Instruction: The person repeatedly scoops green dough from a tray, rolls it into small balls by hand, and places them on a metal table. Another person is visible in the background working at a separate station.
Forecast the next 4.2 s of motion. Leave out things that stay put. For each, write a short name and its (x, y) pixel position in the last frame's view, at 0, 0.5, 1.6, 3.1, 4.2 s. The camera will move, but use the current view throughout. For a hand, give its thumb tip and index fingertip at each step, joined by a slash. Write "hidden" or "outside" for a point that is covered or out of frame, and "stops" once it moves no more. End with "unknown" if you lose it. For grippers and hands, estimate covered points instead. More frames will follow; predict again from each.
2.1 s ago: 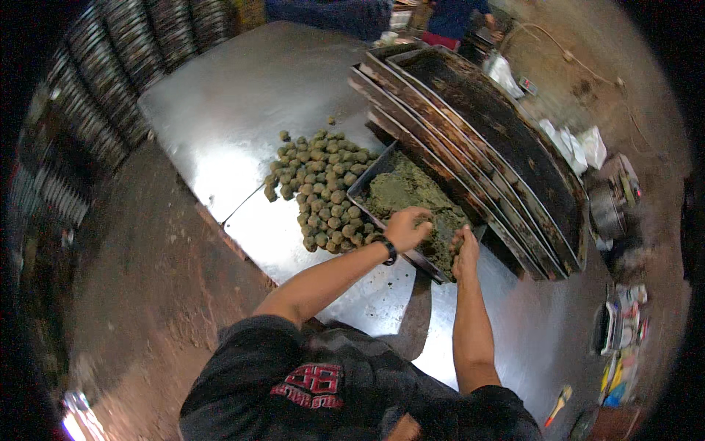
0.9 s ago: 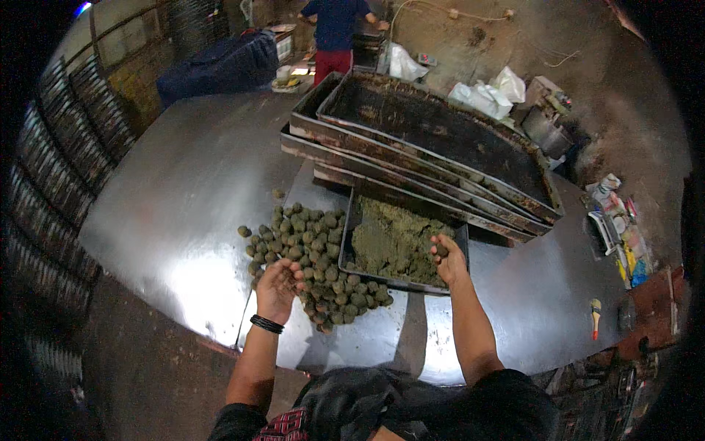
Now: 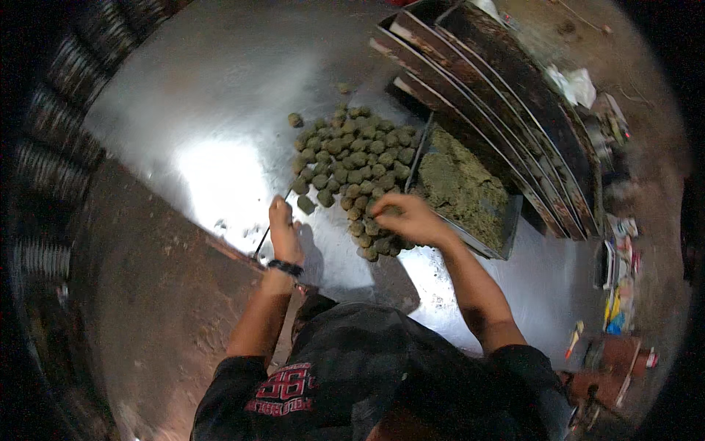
left hand: (278, 204)/(279, 199) (330, 200)/(302, 181) (467, 198)/(458, 184) (449, 188)/(446, 183) (474, 177)/(472, 181)
right hand: (382, 219)/(381, 211) (428, 196)/(429, 189) (492, 196)/(491, 194) (486, 199)/(487, 198) (494, 194)/(492, 191)

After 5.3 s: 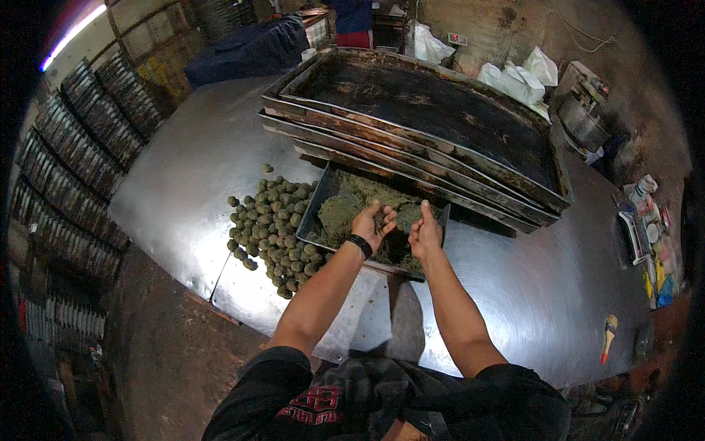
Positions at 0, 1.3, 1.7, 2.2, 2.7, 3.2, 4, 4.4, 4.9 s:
green dough ball: (380, 219) (378, 218) (383, 225) (365, 225) (345, 226) (359, 224) (352, 229) (256, 265) hidden
green dough ball: (419, 232) (418, 231) (418, 236) (407, 237) (395, 238) (406, 238) (405, 230) hidden hidden
left hand: (374, 197)/(379, 206) (371, 195)/(380, 208) (372, 197)/(381, 216) (367, 197)/(377, 216) (342, 196)/(346, 215) (353, 197)/(358, 214) (346, 206)/(354, 219) (250, 244)/(260, 264) (258, 273)/(263, 251)
right hand: (426, 203)/(422, 220) (426, 211)/(418, 218) (422, 208)/(418, 224) (428, 207)/(425, 221) (403, 204)/(398, 219) (410, 214)/(406, 229) (405, 207)/(405, 224) (268, 267)/(283, 271) (266, 273)/(265, 267)

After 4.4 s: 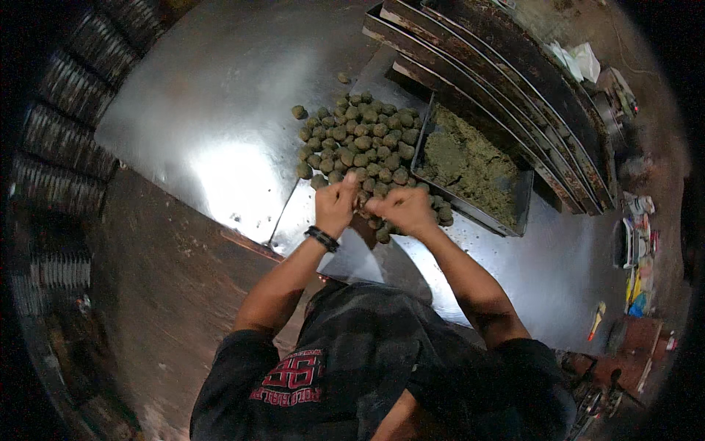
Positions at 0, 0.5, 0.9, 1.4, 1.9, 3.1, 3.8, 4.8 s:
left hand: (354, 175)/(355, 201) (355, 213)/(353, 182) (378, 212)/(363, 172) (489, 199)/(480, 173) (484, 180)/(475, 165) (487, 153)/(485, 158) (481, 147)/(483, 161) (477, 141)/(475, 150)
right hand: (375, 207)/(388, 212) (359, 211)/(358, 204) (491, 180)/(495, 170) (487, 169)/(488, 157) (491, 175)/(495, 166) (505, 171)/(500, 166) (500, 181)/(502, 180) (503, 168)/(495, 175)

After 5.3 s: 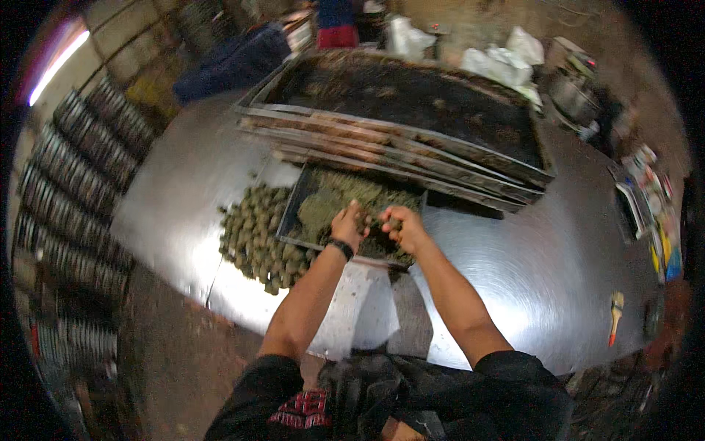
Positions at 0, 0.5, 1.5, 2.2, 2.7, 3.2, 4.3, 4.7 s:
green dough ball: (361, 223) (368, 217) (365, 217) (310, 209) (272, 204) (217, 215) hidden hidden
green dough ball: (394, 225) (395, 220) (396, 232) (399, 216) (306, 196) (271, 189) hidden hidden
left hand: (350, 196)/(358, 208) (357, 196)/(366, 207) (352, 191)/(365, 206) (359, 191)/(361, 212) (273, 184)/(274, 194) (218, 197)/(221, 209) (235, 233)/(241, 218) (278, 229)/(275, 206)
right hand: (392, 203)/(387, 212) (400, 197)/(392, 207) (406, 203)/(400, 218) (396, 198)/(395, 200) (305, 181)/(307, 182) (270, 174)/(269, 182) (256, 234)/(251, 222) (381, 209)/(387, 194)

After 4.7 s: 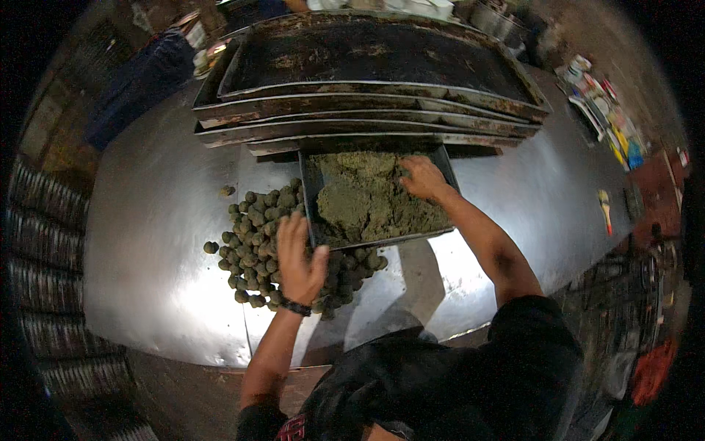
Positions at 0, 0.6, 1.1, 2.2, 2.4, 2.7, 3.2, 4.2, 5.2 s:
green dough ball: hidden hidden hidden (418, 176) (424, 178) (408, 176) (410, 178) (414, 181) (412, 191)
left hand: (325, 246)/(305, 219) (399, 226)/(380, 203) (398, 214)/(379, 193) (396, 176)/(392, 172) (389, 182)/(374, 172) (396, 181)/(383, 178) (376, 198)/(367, 197) (379, 203)/(374, 206) (360, 209)/(354, 210)
right hand: (401, 179)/(399, 162) (384, 183)/(379, 172) (413, 171)/(408, 162) (414, 177)/(410, 168) (419, 168)/(413, 166) (402, 180)/(398, 174) (402, 186)/(413, 175) (409, 182)/(423, 185) (405, 178)/(405, 185)

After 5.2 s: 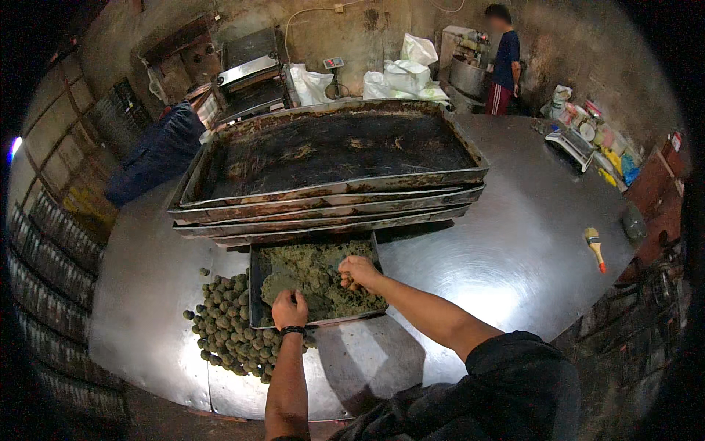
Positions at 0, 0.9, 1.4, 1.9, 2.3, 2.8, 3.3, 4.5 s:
left hand: (297, 292)/(293, 293) (322, 294)/(320, 292) (299, 294)/(296, 293) (301, 293)/(298, 295) (305, 291)/(301, 292) (326, 294)/(323, 290) (339, 306)/(336, 305) (311, 297)/(304, 287)
right hand: (335, 264)/(341, 270) (351, 258)/(359, 268) (331, 256)/(337, 268) (345, 257)/(349, 264) (345, 248)/(345, 257) (330, 247)/(333, 254) (234, 281)/(245, 278) (344, 295)/(335, 279)

